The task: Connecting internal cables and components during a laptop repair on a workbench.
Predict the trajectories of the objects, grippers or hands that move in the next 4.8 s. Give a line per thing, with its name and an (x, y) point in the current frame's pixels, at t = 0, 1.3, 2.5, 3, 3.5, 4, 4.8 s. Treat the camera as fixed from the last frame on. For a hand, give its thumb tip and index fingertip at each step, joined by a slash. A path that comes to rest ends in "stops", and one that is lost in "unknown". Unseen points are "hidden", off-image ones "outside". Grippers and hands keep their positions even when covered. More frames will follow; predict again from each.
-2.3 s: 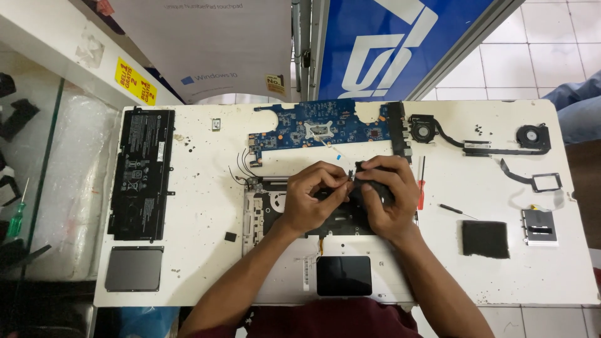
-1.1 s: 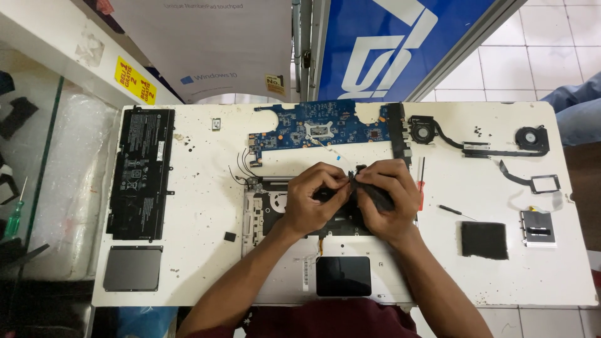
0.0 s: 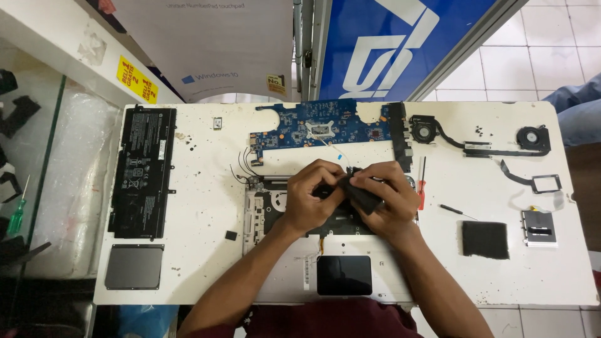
black foam sponge: (362, 195) (369, 193) (372, 190) (379, 181) (374, 187) (366, 186) (374, 191)
right hand: (346, 187)/(354, 185) (359, 179)/(355, 179) (360, 174)/(357, 174) (372, 166)/(367, 167) (360, 177)/(373, 176) (358, 170)/(359, 172) (365, 175)/(366, 179)

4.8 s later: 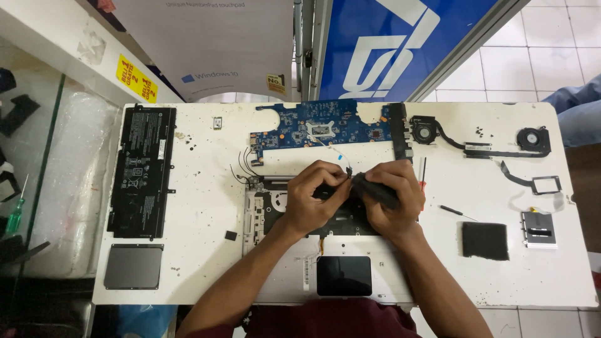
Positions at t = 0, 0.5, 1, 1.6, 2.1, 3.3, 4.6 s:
right hand: (367, 176)/(367, 180) (356, 178)/(355, 180) (359, 174)/(362, 174) (359, 170)/(358, 173) (356, 178)/(358, 181) stops

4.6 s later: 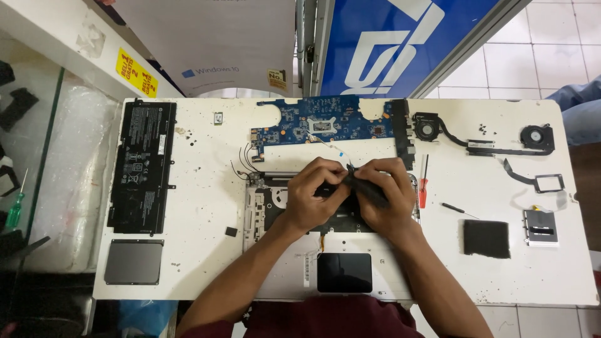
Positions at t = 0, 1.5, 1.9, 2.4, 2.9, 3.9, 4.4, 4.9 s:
black foam sponge: (367, 190) (375, 186) (375, 188) (372, 188) (375, 187) (378, 182) (368, 187) (377, 177)
right hand: (361, 172)/(357, 176) (367, 169)/(363, 174) (367, 170)/(365, 174) (364, 172)/(357, 175) (369, 171)/(367, 172) (371, 166)/(368, 168) (360, 172)/(355, 175) (371, 168)/(366, 166)

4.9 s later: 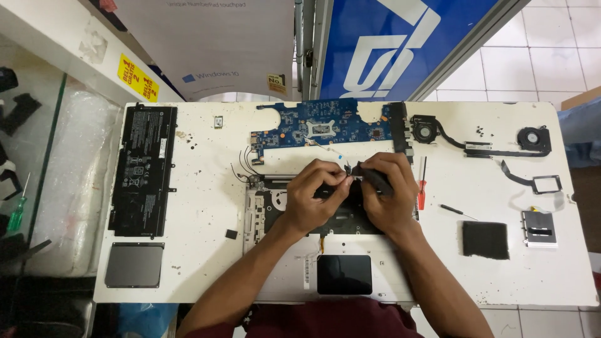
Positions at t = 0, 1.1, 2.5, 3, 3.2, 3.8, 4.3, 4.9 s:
left hand: (351, 175)/(341, 185) (350, 174)/(340, 185) (354, 179)/(342, 190) (354, 178)/(342, 191) (356, 181)/(345, 192) (357, 177)/(347, 189) (354, 174)/(345, 185) (350, 169)/(349, 172)

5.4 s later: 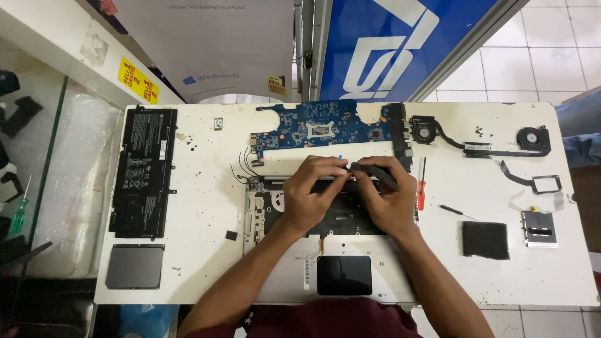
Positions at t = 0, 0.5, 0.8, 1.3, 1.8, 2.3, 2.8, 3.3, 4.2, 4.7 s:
black foam sponge: (375, 174) (377, 172) (375, 172) (369, 183) (370, 183) (378, 183) (371, 187) (378, 178) (361, 184) (361, 181)
left hand: (346, 171)/(345, 172) (350, 175)/(345, 159) (343, 170)/(341, 157) (342, 172)/(342, 161) (341, 171)/(341, 163) (341, 171)/(341, 165) (348, 173)/(346, 168) (346, 175)/(346, 167) (345, 171)/(344, 157) (349, 177)/(347, 152)
right hand: (358, 169)/(361, 163) (357, 173)/(359, 168) (368, 169)/(369, 160) (360, 170)/(354, 170) (363, 171)/(356, 172) (373, 172)/(364, 176) (360, 173)/(354, 178) (375, 162)/(367, 166) (353, 175)/(349, 169) (356, 172)/(350, 167)

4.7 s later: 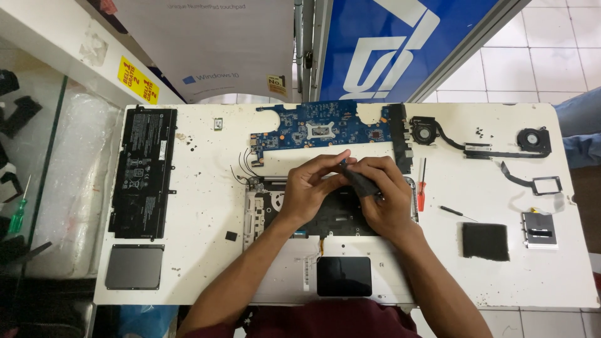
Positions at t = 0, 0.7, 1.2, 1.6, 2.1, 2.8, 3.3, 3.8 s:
black foam sponge: (362, 182) (362, 186) (364, 190) (367, 193) (371, 190) (375, 187) (374, 184) (373, 177)
small blue circuit board with white ribbon cable: (342, 165) (343, 167) (342, 169) (343, 170) (343, 170) (348, 171) stops
left hand: (349, 178)/(347, 153) (347, 179)/(344, 157) (347, 181)/(344, 156) (348, 183)/(344, 157) (348, 183)/(345, 156) (352, 187)/(352, 160) (349, 186)/(347, 159) (352, 192)/(353, 164)
right hand: (357, 173)/(350, 168) (354, 176)/(349, 171) (349, 182)/(349, 177) (353, 184)/(351, 183) (358, 181)/(356, 177) (366, 175)/(360, 172) (366, 171)/(361, 170) (367, 172)/(360, 162)

